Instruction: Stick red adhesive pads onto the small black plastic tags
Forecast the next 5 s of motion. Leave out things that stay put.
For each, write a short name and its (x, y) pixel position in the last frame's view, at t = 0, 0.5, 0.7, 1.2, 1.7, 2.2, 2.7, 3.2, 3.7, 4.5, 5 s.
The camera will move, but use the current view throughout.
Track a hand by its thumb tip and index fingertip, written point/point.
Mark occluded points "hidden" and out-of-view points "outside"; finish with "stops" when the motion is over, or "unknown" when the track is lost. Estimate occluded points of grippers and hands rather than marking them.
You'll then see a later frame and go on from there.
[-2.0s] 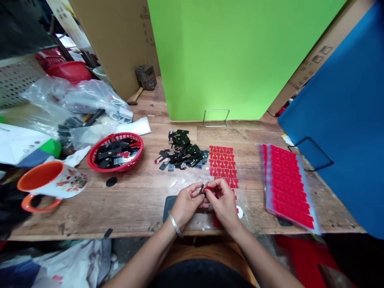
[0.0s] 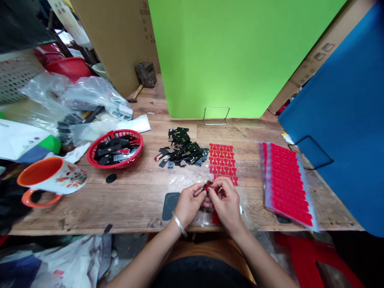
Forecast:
small black plastic tag: (160, 157) (160, 157) (160, 157) (160, 157) (160, 157) (160, 157) (160, 157) (160, 157) (160, 157) (160, 157) (176, 172)
left hand: (212, 192)/(212, 184) (210, 191)/(210, 184) (210, 192)/(209, 185) (212, 194)/(214, 183) (212, 194)/(214, 183) (211, 189)/(212, 184) (211, 189)/(212, 184) (213, 190)/(214, 186) (213, 193)/(215, 192) unknown
right hand: (213, 189)/(213, 190) (211, 192)/(212, 191) (210, 188)/(214, 187) (210, 188)/(214, 186) (209, 188)/(213, 186) (211, 189)/(211, 187) (215, 183)/(214, 184) (216, 184)/(216, 184) (215, 187)/(215, 192) (214, 186)/(212, 196) (209, 190)/(210, 200)

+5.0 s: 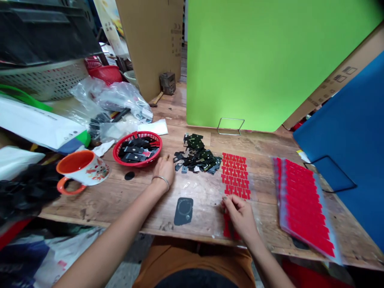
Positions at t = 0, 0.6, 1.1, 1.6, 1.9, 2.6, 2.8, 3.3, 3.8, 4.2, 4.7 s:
small black plastic tag: (191, 176) (210, 198) (216, 196) (216, 197) (217, 183) (222, 181) (222, 182) (225, 188) (222, 194) stops
red adhesive pad: hidden hidden hidden hidden hidden hidden (233, 186) (235, 190) (228, 194) stops
left hand: (177, 163)/(176, 160) (204, 193)/(206, 192) (221, 193)/(216, 194) (226, 193)/(222, 191) (228, 185)/(226, 184) (229, 189)/(230, 182) (229, 189)/(230, 183) (232, 196)/(226, 183) (232, 204)/(228, 191) stops
right hand: (225, 198)/(224, 209) (222, 201)/(220, 193) (231, 197)/(228, 198) (236, 189)/(233, 188) (236, 188)/(234, 186) (235, 188)/(232, 188) (238, 188)/(236, 189) (236, 192)/(240, 190) (229, 197)/(231, 194) stops

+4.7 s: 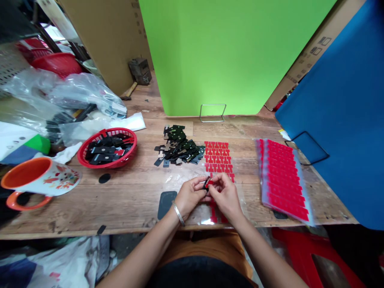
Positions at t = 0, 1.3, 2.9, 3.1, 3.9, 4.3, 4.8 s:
small black plastic tag: (206, 183) (206, 183) (175, 171) (114, 144) hidden hidden hidden
red adhesive pad: (211, 182) (209, 183) (181, 168) (169, 165) (117, 151) stops
small black plastic tag: hidden hidden hidden hidden (159, 149) (189, 180) (191, 183)
left hand: (213, 193)/(211, 179) (212, 187)/(210, 179) (180, 172)/(180, 169) (123, 145)/(121, 138) (161, 153)/(161, 152) (186, 182)/(190, 180) (187, 184)/(189, 185)
right hand: (210, 185)/(213, 183) (214, 181)/(214, 181) (210, 178)/(206, 178) (217, 177)/(213, 182) (213, 184)/(210, 190) (207, 188)/(200, 177) (204, 188)/(196, 177)

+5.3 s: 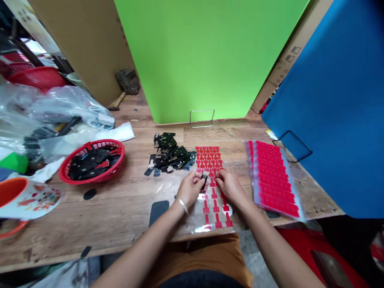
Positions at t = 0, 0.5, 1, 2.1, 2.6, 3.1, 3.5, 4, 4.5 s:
small black plastic tag: (204, 178) (207, 176) (207, 176) (201, 188) (201, 188) (201, 187) (202, 189) (202, 189) (200, 185)
red adhesive pad: hidden (216, 178) (224, 173) (205, 187) (206, 187) (203, 189) stops
left hand: (207, 179)/(204, 180) (210, 176)/(206, 176) (210, 176)/(205, 175) (206, 194)/(203, 185) (207, 194)/(204, 185) (206, 192)/(204, 186) (207, 192)/(204, 186) (208, 194)/(204, 185) (206, 191)/(203, 183)
right hand: (219, 179)/(218, 180) (219, 180)/(215, 182) (226, 175)/(227, 175) (204, 188)/(208, 186) (204, 188)/(209, 186) (205, 189)/(206, 189) (210, 185)/(209, 186) (210, 185)/(209, 186) (207, 190)/(204, 189)

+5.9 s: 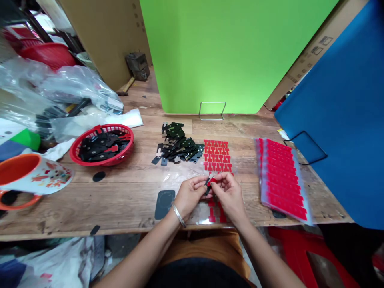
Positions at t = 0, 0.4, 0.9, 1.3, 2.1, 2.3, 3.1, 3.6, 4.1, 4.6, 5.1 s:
small black plastic tag: (208, 184) (208, 182) (208, 184) (207, 184) (208, 181) (207, 182) (208, 182) (208, 180) (209, 180) (209, 186) (206, 194)
left hand: (212, 187)/(211, 178) (213, 188)/(212, 178) (212, 184)/(212, 177) (212, 189)/(210, 178) (214, 188)/(211, 178) (213, 188)/(212, 178) (212, 185)/(210, 178) (214, 183)/(211, 176) (213, 183)/(211, 176) (214, 186)/(213, 179) (211, 192)/(210, 188)
right hand: (212, 183)/(217, 181) (212, 182)/(217, 181) (212, 182)/(216, 181) (214, 181)/(218, 179) (212, 182)/(217, 181) (211, 183)/(216, 182) (213, 183)/(213, 182) (218, 180)/(215, 178) (216, 177)/(215, 178) (215, 179)/(215, 180) (209, 183)/(208, 188)

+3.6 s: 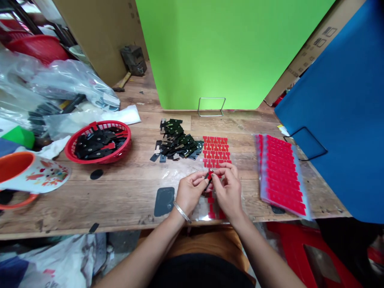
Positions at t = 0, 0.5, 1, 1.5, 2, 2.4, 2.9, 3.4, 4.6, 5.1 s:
small black plastic tag: (208, 177) (208, 177) (209, 183) (206, 191) (88, 143) hidden hidden hidden hidden hidden
red adhesive pad: (211, 174) (211, 174) (210, 176) (209, 182) hidden hidden hidden hidden hidden hidden
small black plastic tag: hidden hidden hidden hidden hidden (160, 155) (163, 159) (199, 187) (188, 178) (226, 166)
left hand: (214, 180)/(211, 173) (213, 180)/(211, 173) (214, 182)/(212, 176) (211, 189)/(210, 185) (105, 144)/(102, 134) (164, 155)/(162, 151) (166, 163)/(167, 167) (193, 191)/(195, 188) (190, 181)/(188, 179) (228, 166)/(224, 166)
right hand: (217, 176)/(215, 175) (216, 174)/(215, 175) (215, 176)/(215, 177) (209, 180)/(208, 185) (209, 179)/(204, 182) (211, 183)/(207, 185) (211, 182)/(206, 183) (209, 182)/(208, 184) (222, 175)/(219, 173) (235, 170)/(232, 171)

